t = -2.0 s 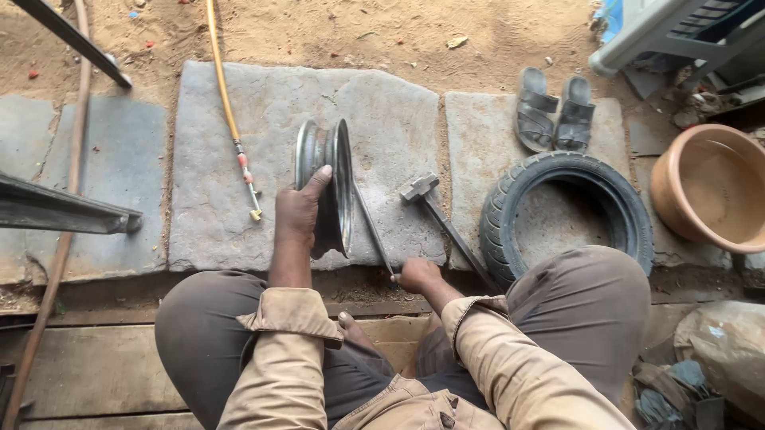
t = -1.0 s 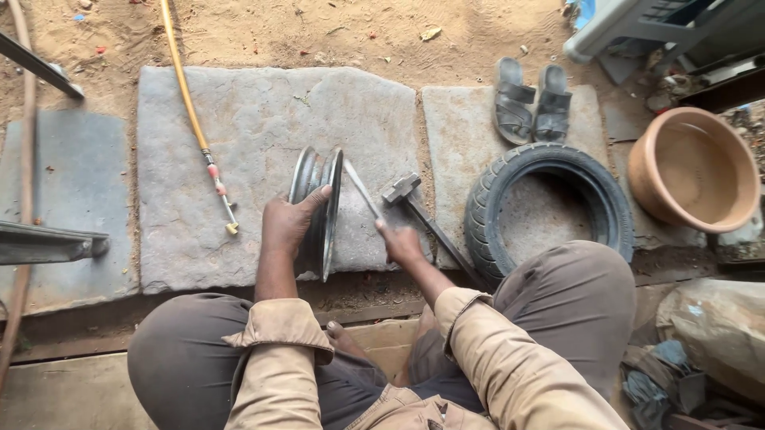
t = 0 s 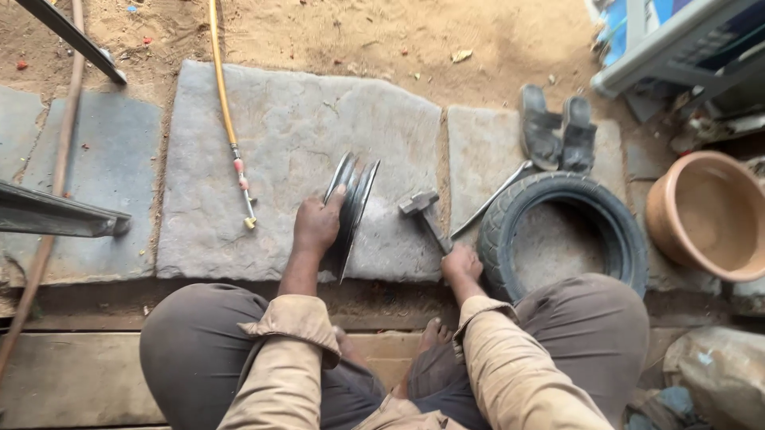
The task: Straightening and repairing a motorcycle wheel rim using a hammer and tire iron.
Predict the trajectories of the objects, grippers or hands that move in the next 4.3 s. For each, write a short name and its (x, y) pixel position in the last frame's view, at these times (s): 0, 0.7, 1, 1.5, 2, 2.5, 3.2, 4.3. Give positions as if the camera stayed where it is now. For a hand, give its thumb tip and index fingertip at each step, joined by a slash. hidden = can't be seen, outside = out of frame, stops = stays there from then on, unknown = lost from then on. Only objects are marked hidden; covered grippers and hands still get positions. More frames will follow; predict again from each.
metal wheel rim: (351, 214) (363, 210) (366, 209) (368, 205) (373, 204) (375, 205) (384, 205) (360, 216)
metal-handled sledgehammer: (440, 236) (426, 210) (380, 269) (368, 280) (355, 292) (369, 287) (386, 278) (418, 287)
left hand: (342, 189)/(336, 203) (357, 182)/(359, 188) (358, 180)/(362, 187) (361, 176)/(361, 185) (365, 179)/(366, 185) (368, 179)/(366, 183) (378, 180)/(376, 187) (355, 188)/(356, 192)
right hand: (444, 257)/(456, 249) (446, 196)/(437, 214) (443, 228)/(428, 253) (461, 239)/(441, 265) (481, 252)/(456, 275) (474, 246)/(454, 270) (446, 244)/(432, 270) (424, 266)/(435, 275)

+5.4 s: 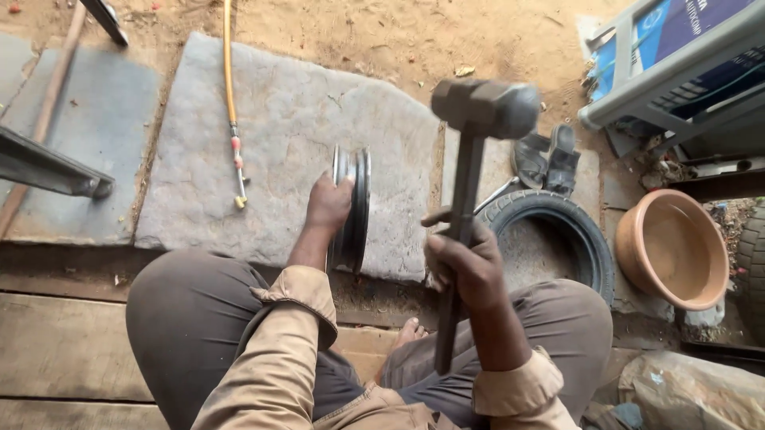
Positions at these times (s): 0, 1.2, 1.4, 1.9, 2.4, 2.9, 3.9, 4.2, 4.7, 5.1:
metal-handled sledgehammer: (463, 209) (421, 229) (415, 235) (419, 229) (431, 244) (424, 273) (408, 279) (406, 279) (403, 283) (401, 283)
left hand: (350, 178)/(348, 182) (356, 180)/(353, 189) (359, 180)/(354, 192) (359, 187)/(355, 191) (350, 185)/(354, 193) (355, 200)/(357, 194) (348, 195)/(350, 195) (349, 198)/(345, 203) (346, 194)/(348, 189) (343, 178)/(336, 173)
right hand: (435, 235)/(429, 224) (402, 247)/(400, 243) (400, 248)/(399, 245) (404, 244)/(402, 242) (417, 260)/(415, 256) (410, 262)/(411, 262) (395, 274)/(401, 275) (394, 275)/(398, 276) (390, 280)/(393, 280) (390, 281)/(393, 281)

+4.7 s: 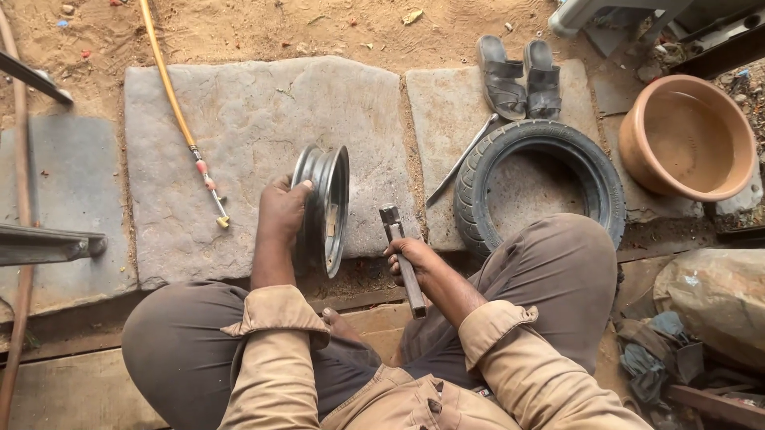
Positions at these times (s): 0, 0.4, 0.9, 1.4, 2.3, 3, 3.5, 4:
metal wheel rim: (320, 210) (317, 199) (326, 198) (326, 184) (327, 174) (327, 178) (326, 178) (326, 184)
left hand: (309, 182)/(312, 176) (299, 169)/(294, 164) (319, 182)/(320, 192) (323, 180)/(323, 188) (334, 170)/(316, 180) (346, 198)/(314, 186) (347, 199)/(314, 188) (349, 220)/(312, 202)

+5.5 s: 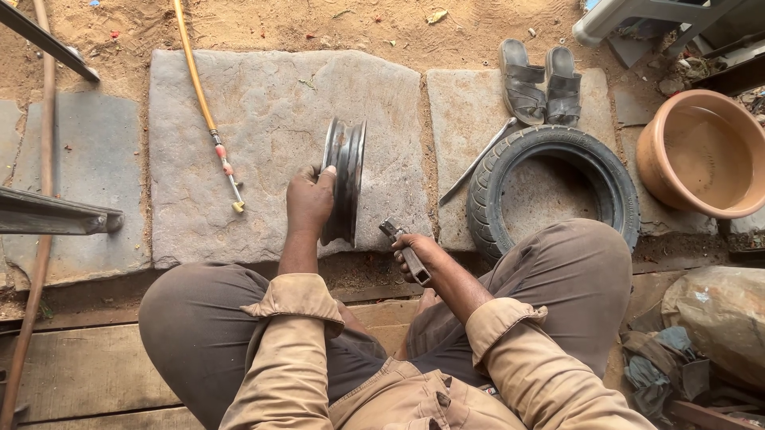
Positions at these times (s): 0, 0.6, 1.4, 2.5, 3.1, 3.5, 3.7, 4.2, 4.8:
metal wheel rim: (342, 182) (343, 173) (336, 169) (322, 167) (324, 191) (332, 179) (330, 172) (317, 189) (327, 177)
left hand: (331, 169)/(330, 173) (352, 173)/(338, 167) (351, 175)/(315, 152) (313, 183)/(248, 155) (320, 168)/(269, 157) (331, 184)/(278, 144) (335, 216)/(275, 186) (325, 188)/(261, 155) (338, 188)/(278, 158)

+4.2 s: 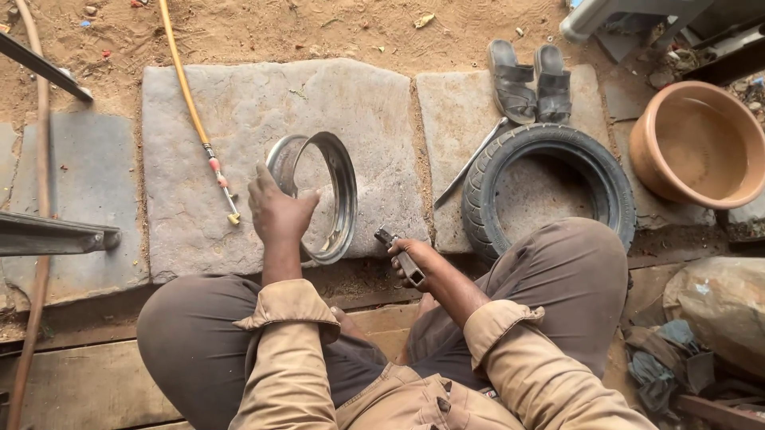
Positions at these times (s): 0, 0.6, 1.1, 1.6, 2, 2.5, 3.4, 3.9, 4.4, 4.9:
metal wheel rim: (311, 197) (321, 185) (311, 195) (301, 182) (292, 184) (294, 188) (306, 185) stops
metal-handled sledgehammer: (398, 254) (400, 255) (400, 258) (381, 202) (393, 219) (388, 229) (385, 207) (395, 213) stops
left hand: (319, 196)/(254, 165) (332, 195)/(271, 167) (304, 189)/(250, 171) (292, 151)/(238, 159) (265, 149)/(228, 163) (259, 157)/(228, 177) (272, 160)/(253, 189) (266, 155)/(246, 193) (266, 155)/(254, 194) (266, 159)/(243, 196)
right hand: (390, 250)/(395, 256) (393, 249)/(395, 252) (394, 249)/(392, 252) (382, 203)/(386, 231) (398, 209)/(396, 240) (387, 217)/(389, 243) (389, 201)/(391, 230) (395, 201)/(397, 230) stops

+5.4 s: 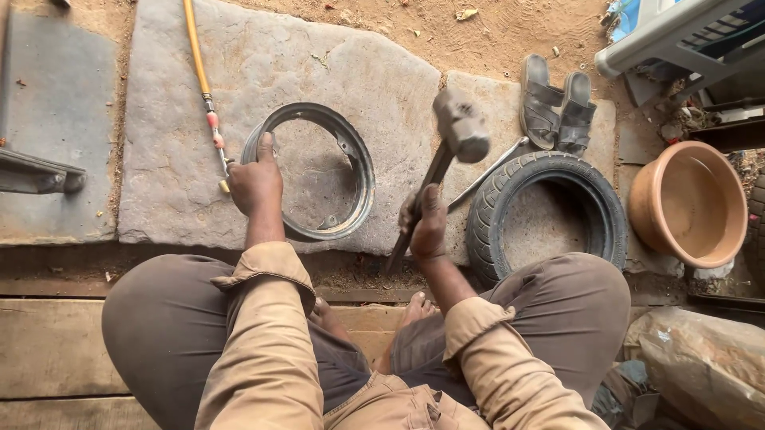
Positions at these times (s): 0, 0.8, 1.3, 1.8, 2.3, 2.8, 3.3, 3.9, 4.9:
metal wheel rim: (308, 171) (309, 170) (311, 170) (313, 170) (314, 172) (311, 171) (317, 172) (343, 183) (347, 186)
metal-handled sledgehammer: (433, 182) (399, 219) (400, 213) (412, 214) (440, 183) (446, 205) (415, 225) (411, 219) (403, 206)
left hand: (268, 135)/(235, 168) (271, 135)/(238, 169) (271, 137)/(243, 170) (282, 139)/(244, 166) (280, 142)/(247, 168) (275, 143)/(243, 169) (285, 154)/(251, 173) (335, 175)/(285, 152) (340, 206)/(292, 151)
right hand: (437, 190)/(414, 214) (399, 205)/(392, 234) (415, 203)/(398, 229) (422, 201)/(405, 231) (441, 190)/(418, 218) (462, 183)/(436, 206) (417, 208)/(404, 229) (398, 220)/(399, 227) (388, 209)/(389, 210)

